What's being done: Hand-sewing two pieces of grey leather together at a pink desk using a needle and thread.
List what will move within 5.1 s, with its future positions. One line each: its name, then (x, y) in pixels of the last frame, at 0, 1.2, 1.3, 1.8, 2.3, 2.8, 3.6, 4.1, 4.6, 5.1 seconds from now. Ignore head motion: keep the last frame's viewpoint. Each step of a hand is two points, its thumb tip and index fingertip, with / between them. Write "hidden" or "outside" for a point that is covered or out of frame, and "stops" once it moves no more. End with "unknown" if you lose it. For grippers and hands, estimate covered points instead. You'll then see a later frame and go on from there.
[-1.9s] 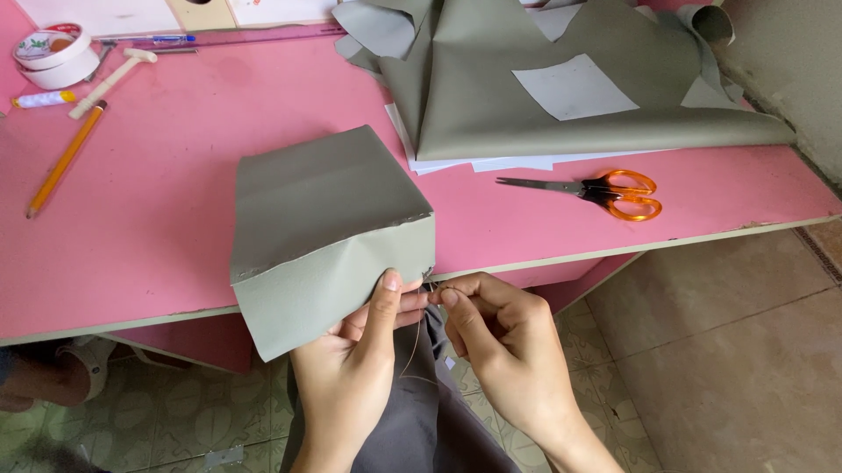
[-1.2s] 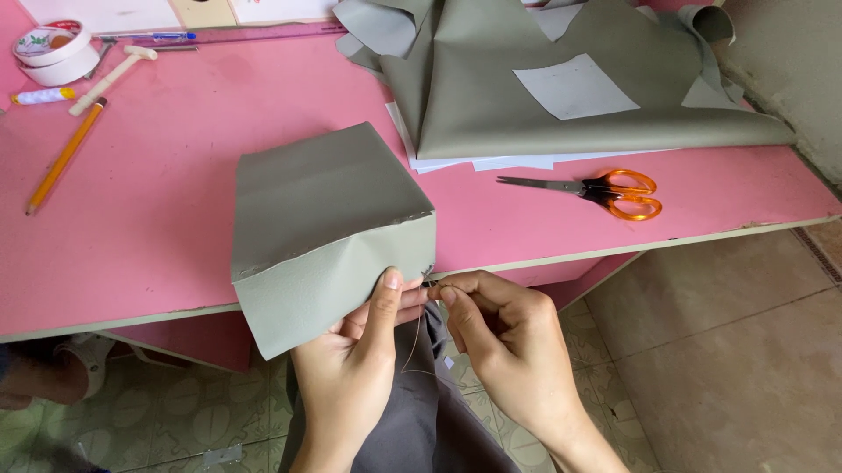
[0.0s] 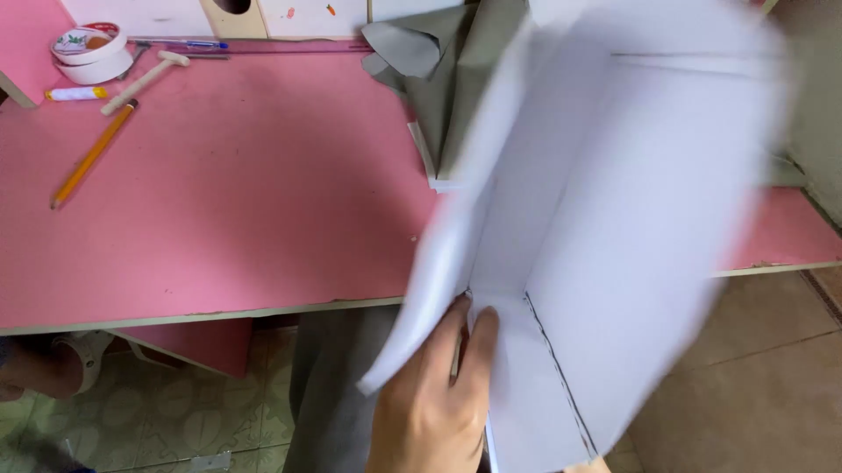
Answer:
grey leather pouch with white lining: (579, 236) (329, 201) (328, 195) (337, 203) (383, 184) (338, 206) (357, 216) (364, 219) (358, 217) (353, 186)
sewing needle with thread: hidden (407, 257) (406, 258) (410, 266) (410, 268) (411, 269) (427, 276) (436, 280) hidden hidden
left hand: (469, 343)/(487, 315) (388, 257)/(398, 258) (381, 253)/(395, 252) (382, 261)/(393, 255) (397, 282)/(401, 280) (385, 266)/(389, 256) (379, 311)/(369, 299) (396, 301)/(403, 289) (403, 259)/(412, 259) (384, 237)/(386, 252)
right hand: (483, 332)/(506, 346) (414, 258)/(420, 266) (414, 261)/(411, 266) (424, 276)/(409, 290) (424, 277)/(426, 299) (417, 279)/(406, 294) (442, 263)/(430, 294) (459, 275)/(442, 278) (473, 241)/(455, 189) (452, 237)/(440, 227)

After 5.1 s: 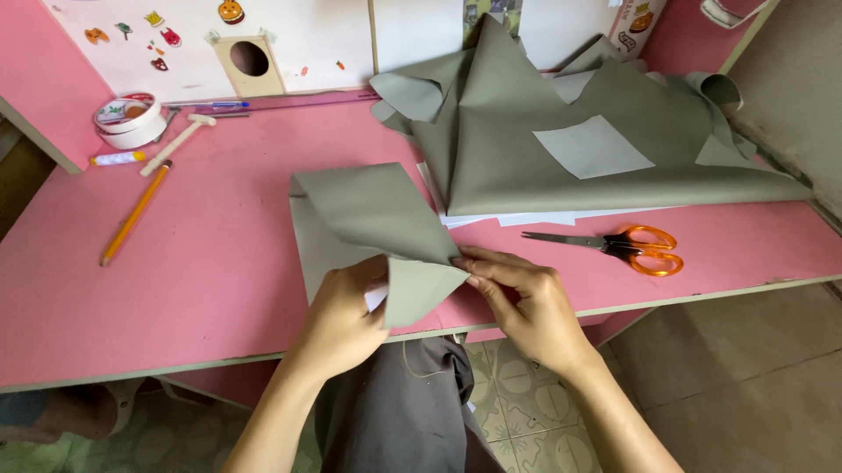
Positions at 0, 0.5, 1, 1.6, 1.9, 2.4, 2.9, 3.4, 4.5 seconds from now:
grey leather pouch with white lining: (375, 236) (368, 236) (368, 245) (381, 230) (363, 246) (391, 249) (398, 273) (382, 238) (368, 250)
sewing needle with thread: hidden hidden hidden (426, 275) (402, 259) (351, 227) hidden hidden (256, 315)
left hand: (404, 281)/(407, 295) (419, 258)/(424, 267) (436, 276)/(445, 289) (421, 252)/(428, 263) (440, 286)/(451, 301) (334, 221)/(356, 232) (339, 302)/(271, 330) (260, 326)/(223, 352) (225, 317)/(214, 322)
right hand: (468, 278)/(456, 269) (484, 267)/(479, 267) (483, 277)/(481, 273) (490, 275)/(484, 270) (494, 276)/(482, 270) (500, 282)/(486, 276) (502, 261)/(497, 258) (498, 241)/(495, 241) (428, 259)/(391, 269)

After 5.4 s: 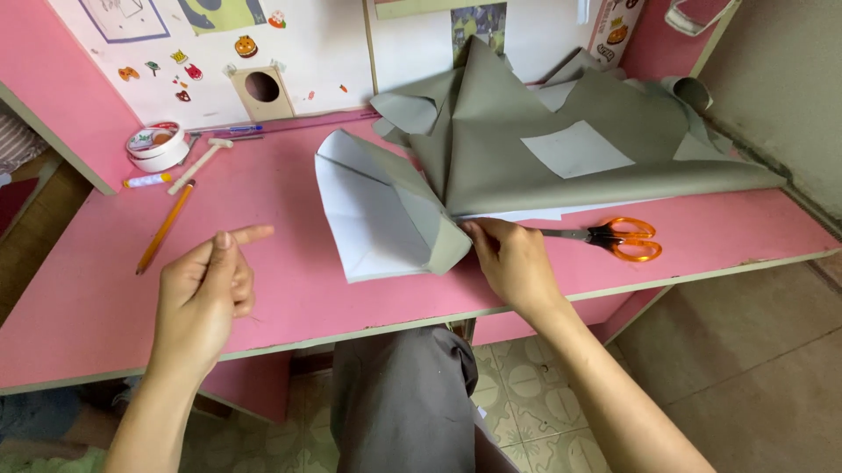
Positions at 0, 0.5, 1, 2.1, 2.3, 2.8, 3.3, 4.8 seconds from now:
grey leather pouch with white lining: (388, 210) (359, 238) (359, 238) (460, 171) (460, 202) (436, 230) (416, 237) (420, 241)
sewing needle with thread: (232, 242) (308, 266) (383, 289) hidden hidden (402, 179) hidden hidden
left hand: (227, 233)/(235, 291) (287, 237)/(338, 206) (317, 328)/(362, 265) (393, 117)/(400, 66) (376, 135)/(381, 94) (358, 187)/(380, 172) (319, 196)/(362, 186) (321, 199)/(360, 178)
right hand: (474, 227)/(476, 242) (419, 232)/(405, 209) (392, 307)/(373, 308) (406, 322)/(375, 321) (423, 285)/(397, 279) (419, 197)/(407, 193) (408, 192)/(403, 207) (407, 191)/(404, 214)

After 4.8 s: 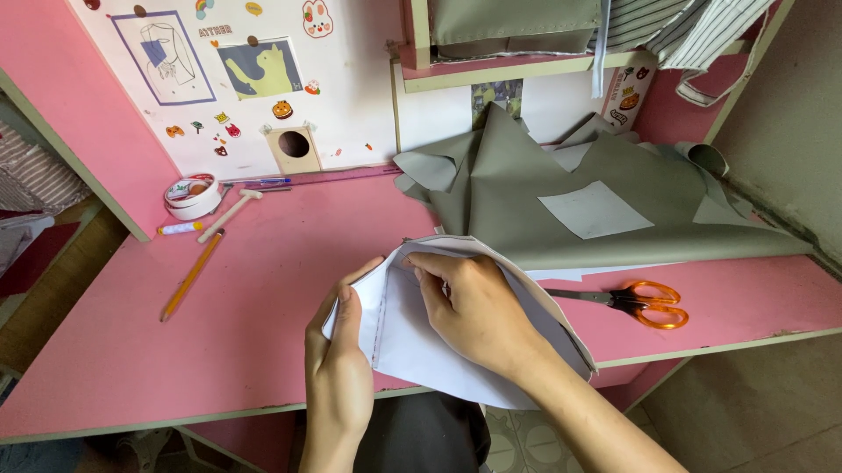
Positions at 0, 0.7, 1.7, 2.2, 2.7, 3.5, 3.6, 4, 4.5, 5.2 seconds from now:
grey leather pouch with white lining: (441, 326) (480, 337) (509, 355) (471, 346) (468, 320) (508, 297) (525, 291) (525, 290) (527, 272) (487, 286)
sewing needle with thread: hidden (417, 266) (459, 305) (397, 299) hidden hidden hidden hidden hidden (421, 230)
left hand: (346, 282)/(383, 256) (402, 309)/(431, 292) (457, 327)/(449, 299) (384, 303)/(388, 306) (335, 266)/(347, 255) (439, 266)/(439, 256) (454, 262)/(457, 251) (445, 250)/(451, 233) (397, 247)/(413, 225) (402, 253)/(404, 235)
right hand: (428, 270)/(425, 293) (444, 277)/(455, 298) (472, 319)/(456, 298) (497, 342)/(521, 345) (511, 265)/(512, 258) (537, 276)/(544, 275) (518, 297)/(511, 251) (480, 285)/(469, 259) (415, 225)/(407, 223) (429, 235)/(410, 235)

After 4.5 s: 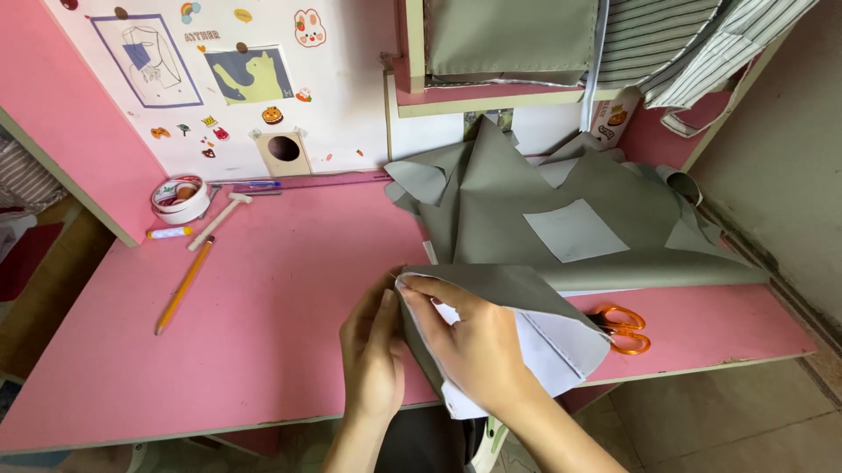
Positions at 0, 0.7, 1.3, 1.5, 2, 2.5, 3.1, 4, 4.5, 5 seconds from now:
grey leather pouch with white lining: (507, 328) (471, 331) (479, 354) (472, 331) (446, 296) (445, 231) (435, 176) (426, 196) (431, 182) (430, 183)
sewing needle with thread: hidden (413, 291) (441, 294) (423, 278) (383, 242) hidden hidden (395, 135) (396, 126) (401, 124)
left hand: (390, 296)/(405, 269) (394, 299)/(396, 278) (439, 303)/(437, 295) (414, 277)/(422, 278) (365, 232)/(378, 240) (275, 126)/(279, 136) (200, 95)/(201, 96) (378, 134)/(391, 131) stops
right hand: (408, 288)/(401, 283) (420, 299)/(403, 293) (444, 306)/(425, 307) (469, 303)/(462, 291) (463, 254)/(470, 275) (456, 169)/(449, 168) (435, 124)/(438, 131) (411, 153)/(410, 161) (422, 135)/(426, 147) (421, 131)/(428, 144)

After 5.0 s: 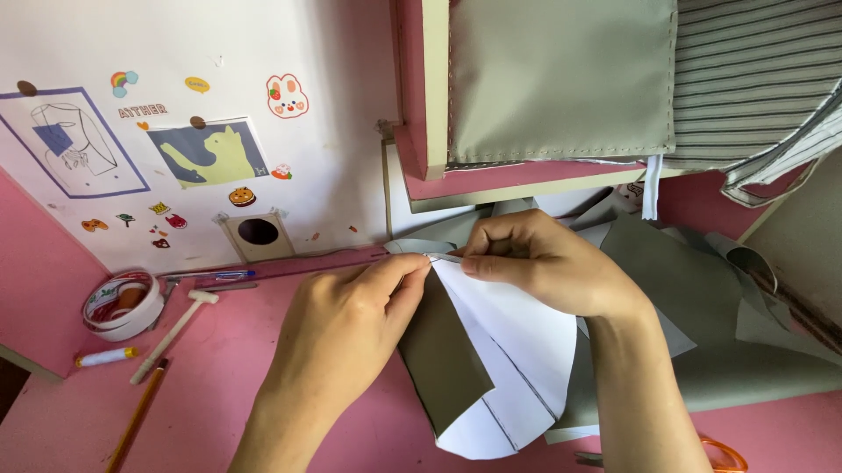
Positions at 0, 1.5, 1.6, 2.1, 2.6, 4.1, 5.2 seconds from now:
grey leather pouch with white lining: (484, 352) (469, 333) (468, 329) (460, 323) (436, 318) (421, 345) (401, 360)
sewing needle with thread: (433, 260) (411, 266) (408, 265) (409, 252) (391, 244) (374, 279) (359, 291)
left hand: (404, 268)/(416, 269) (388, 276)/(402, 279) (383, 278)/(395, 285) (391, 257)/(387, 276) (379, 247)/(376, 249) (365, 276)/(380, 270) (347, 291)/(358, 297)
right hand: (461, 264)/(473, 283) (455, 272)/(457, 284) (457, 268)/(458, 280) (436, 267)/(423, 262) (423, 255)/(415, 239) (401, 249)/(397, 260) (388, 257)/(386, 268)

